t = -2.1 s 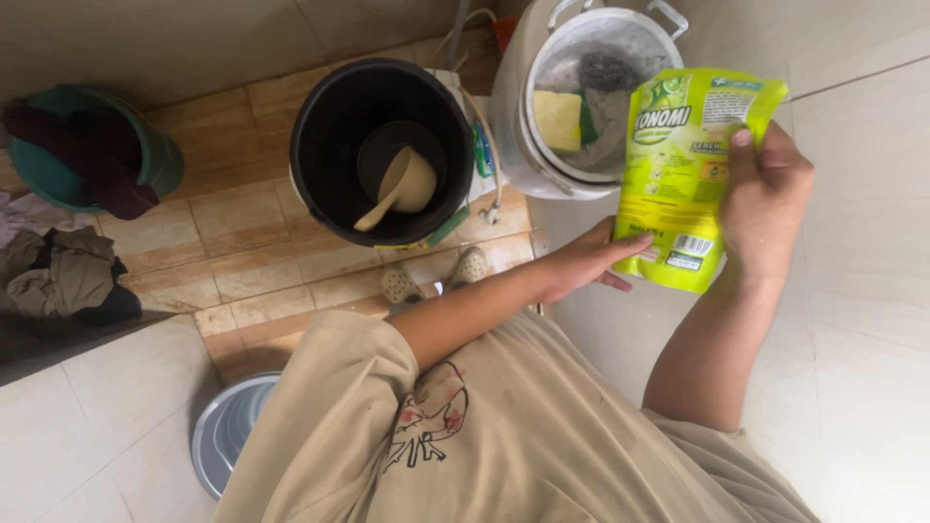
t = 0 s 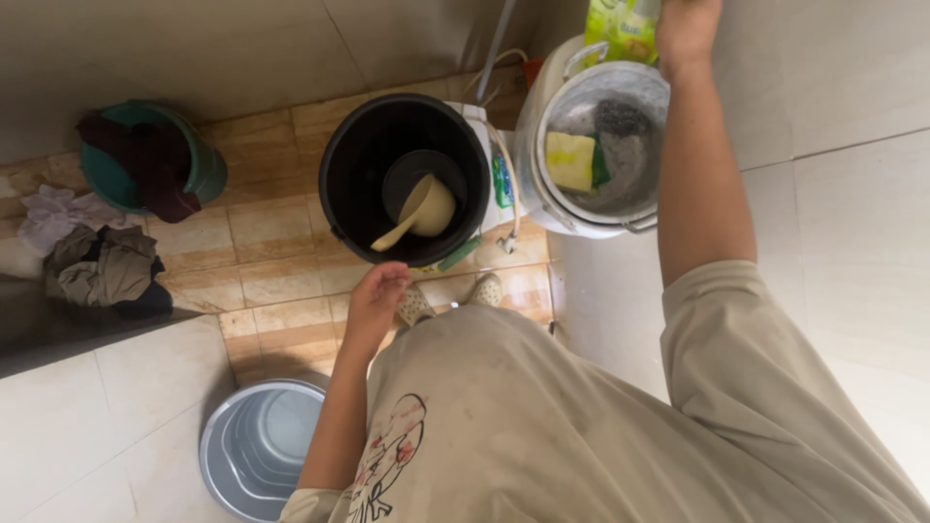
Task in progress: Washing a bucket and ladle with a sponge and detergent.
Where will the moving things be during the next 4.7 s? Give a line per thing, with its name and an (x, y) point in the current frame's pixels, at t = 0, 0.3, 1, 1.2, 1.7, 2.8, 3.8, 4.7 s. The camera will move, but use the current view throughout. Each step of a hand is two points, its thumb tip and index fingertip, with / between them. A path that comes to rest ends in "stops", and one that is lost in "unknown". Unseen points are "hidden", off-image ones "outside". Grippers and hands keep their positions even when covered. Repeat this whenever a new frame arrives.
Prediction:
green detergent pouch: hidden hidden (638, 20) (634, 20) (608, 32) stops
white hose spray nozzle: (510, 241) (510, 241) (510, 241) (510, 241) (510, 241) (513, 246) (475, 294) (496, 226)
left hand: (403, 282)/(406, 269) (410, 271)/(413, 259) (408, 274)/(414, 262) (411, 280)/(415, 268) (416, 281)/(420, 269) (406, 281)/(408, 266) (427, 272)/(431, 265) (490, 244)/(502, 219)

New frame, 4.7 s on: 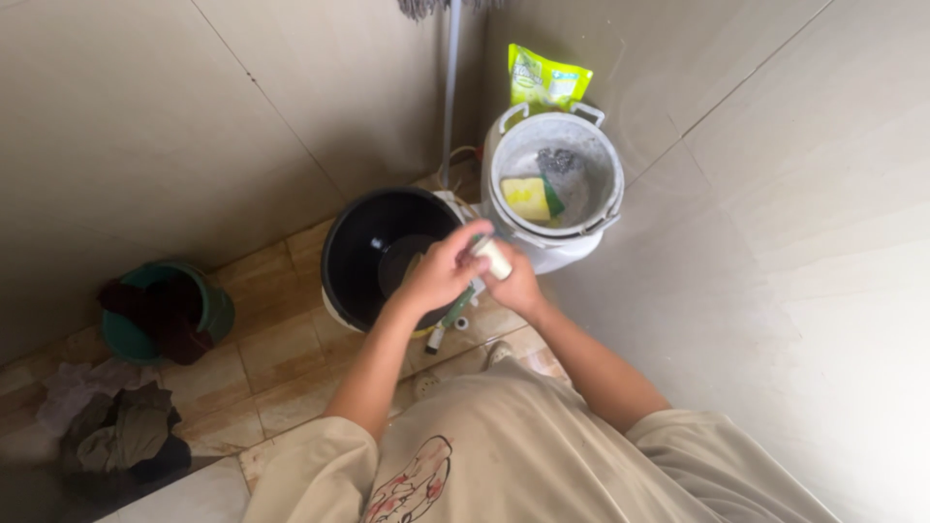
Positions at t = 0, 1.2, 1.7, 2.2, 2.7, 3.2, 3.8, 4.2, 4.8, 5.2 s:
white hose spray nozzle: (491, 259) (536, 239) (541, 240) (534, 237) (538, 238) (537, 239) (537, 238) (536, 239) (537, 239) (503, 245)
left hand: (489, 275)/(495, 250) (491, 242)/(505, 201) (500, 244)/(512, 203) (496, 247)/(512, 202) (493, 251)/(510, 204) (489, 251)/(510, 204) (487, 250)/(510, 204) (487, 249)/(509, 204) (488, 248)/(509, 202) (474, 248)/(488, 194)
right hand: (476, 270)/(476, 256) (511, 236)/(509, 240) (512, 237)/(512, 240) (508, 238)/(508, 238) (510, 240)/(510, 243) (509, 241)/(510, 244) (509, 241)/(509, 243) (509, 241)/(510, 244) (508, 242)/(509, 242) (488, 253)/(495, 245)

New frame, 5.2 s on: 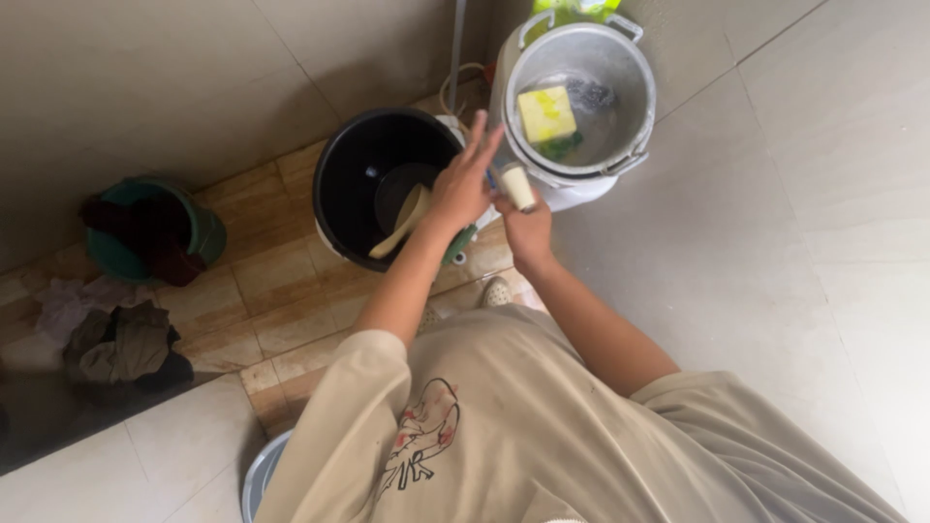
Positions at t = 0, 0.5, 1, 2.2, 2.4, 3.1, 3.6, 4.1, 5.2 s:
white hose spray nozzle: (517, 187) (505, 204) (485, 248) (505, 233) stops
yellow sponge: (546, 113) (546, 113) (546, 113) (546, 113) (546, 113) (560, 83) (556, 113) (576, 90) (562, 108)
left hand: (484, 189)/(502, 128) (399, 290)/(399, 265) (404, 328)/(402, 311) (386, 280)/(350, 274) (375, 305)/(352, 290) (368, 364)/(362, 355) (375, 357)/(372, 352) (370, 357)/(368, 351) (433, 251)/(430, 226)
right hand: (499, 196)/(506, 188) (489, 207)/(506, 203) (489, 248)/(485, 233) (477, 294)/(466, 283) (562, 154)/(547, 142) (575, 103)/(587, 78) (566, 140)/(575, 103) (575, 102)/(596, 90) (558, 152)/(541, 122)

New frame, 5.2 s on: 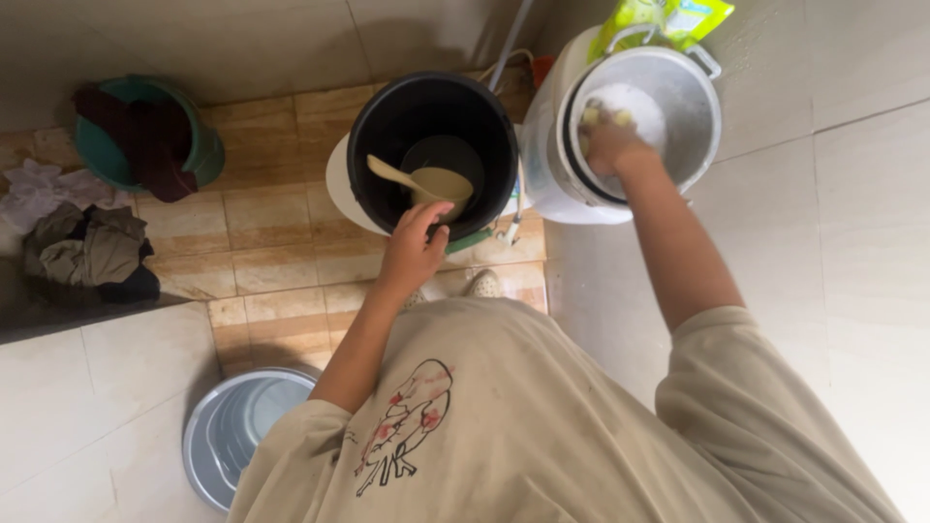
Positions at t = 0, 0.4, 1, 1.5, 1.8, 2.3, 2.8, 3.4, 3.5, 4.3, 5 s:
yellow sponge: (604, 119) (613, 118) (612, 115) (625, 93) (603, 112) (636, 77) (611, 101) (634, 101) (636, 113) (596, 118) (646, 76)
left hand: (446, 231)/(449, 207) (439, 233)/(442, 209) (437, 239)/(442, 216) (433, 244)/(439, 220) (440, 241)/(448, 218) (431, 250)/(437, 227) (430, 245)/(439, 223) (433, 240)/(441, 221) (432, 239)/(441, 220) (433, 255)/(437, 226) (443, 263)/(442, 236)
right hand: (590, 162)/(580, 128) (616, 129)/(612, 111) (587, 155)/(580, 130) (611, 118)/(623, 82) (578, 154)/(576, 120) (618, 106)/(640, 73) (577, 142)/(606, 94) (586, 141)/(605, 103) (575, 145)/(593, 112) (601, 128)/(593, 101) (638, 83)/(657, 59)

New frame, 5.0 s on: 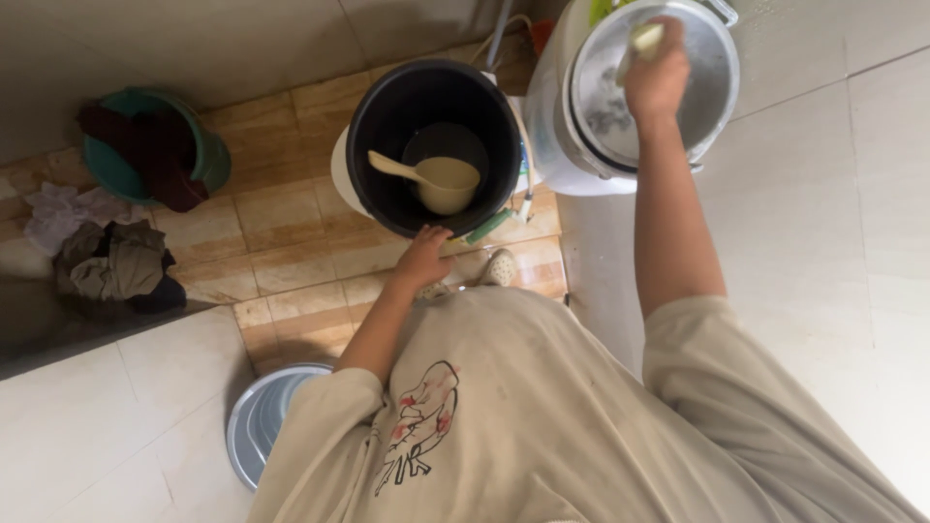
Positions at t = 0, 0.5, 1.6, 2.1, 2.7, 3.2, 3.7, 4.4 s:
yellow sponge: (644, 41) (483, 148) (471, 149) (429, 120) (451, 139) (444, 163) (454, 157) (486, 84)
beige plastic ladle: (443, 183) (433, 169) (451, 151) (442, 121) (453, 120) (440, 122) (449, 149) (437, 136)
left hand: (452, 257)/(448, 229) (420, 201)/(421, 187) (441, 225)/(438, 214) (444, 208)/(433, 182) (454, 208)/(441, 181) (436, 208)/(429, 184) (446, 219)/(439, 198) (433, 206)/(429, 183)
right hand: (636, 49)/(654, 21) (484, 152)/(493, 127) (478, 150)/(483, 124) (422, 144)/(411, 114) (464, 139)/(448, 116) (458, 174)/(434, 139) (449, 156)/(442, 145) (494, 120)/(467, 86)

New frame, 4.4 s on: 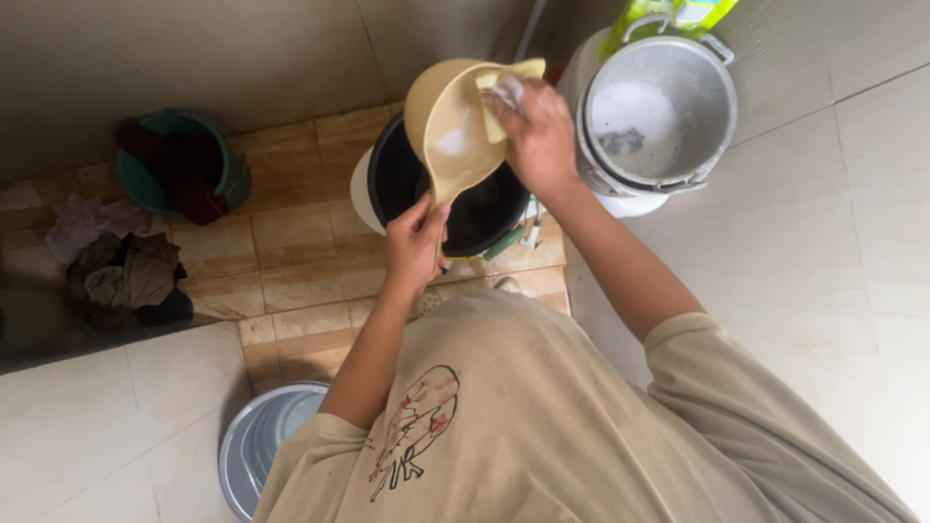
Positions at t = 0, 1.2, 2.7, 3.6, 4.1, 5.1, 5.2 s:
yellow sponge: (504, 93) (466, 194) (532, 103) (450, 154) (476, 44) (517, 100) (528, 51)
beige plastic ladle: (458, 131) (438, 113) (457, 93) (401, 104) (490, 143) (445, 119) (469, 130)
left hand: (446, 206)/(443, 186) (436, 177)/(442, 164) (457, 209)/(462, 190) (449, 213)/(459, 210) (448, 271)/(458, 249) (443, 268)/(446, 255) (438, 279)/(441, 266)
right hand: (510, 128)/(487, 93) (475, 199)/(470, 179) (553, 86)/(516, 65) (440, 161)/(450, 115) (463, 44)/(467, 54) (505, 116)/(519, 75) (525, 71)/(513, 65)

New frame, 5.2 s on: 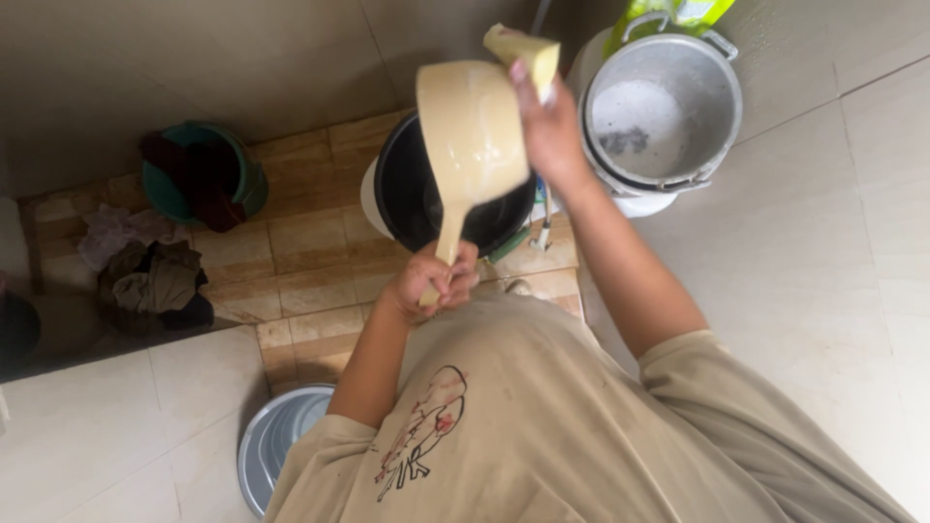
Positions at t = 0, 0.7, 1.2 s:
yellow sponge: (526, 57) (543, 125) (500, 118)
beige plastic ladle: (471, 135) (475, 134) (474, 116)
left hand: (443, 282)/(447, 270) (449, 276)/(453, 270) (478, 227)/(461, 229)
right hand: (523, 76)/(512, 70) (533, 123)/(498, 114) (520, 140)/(501, 95)

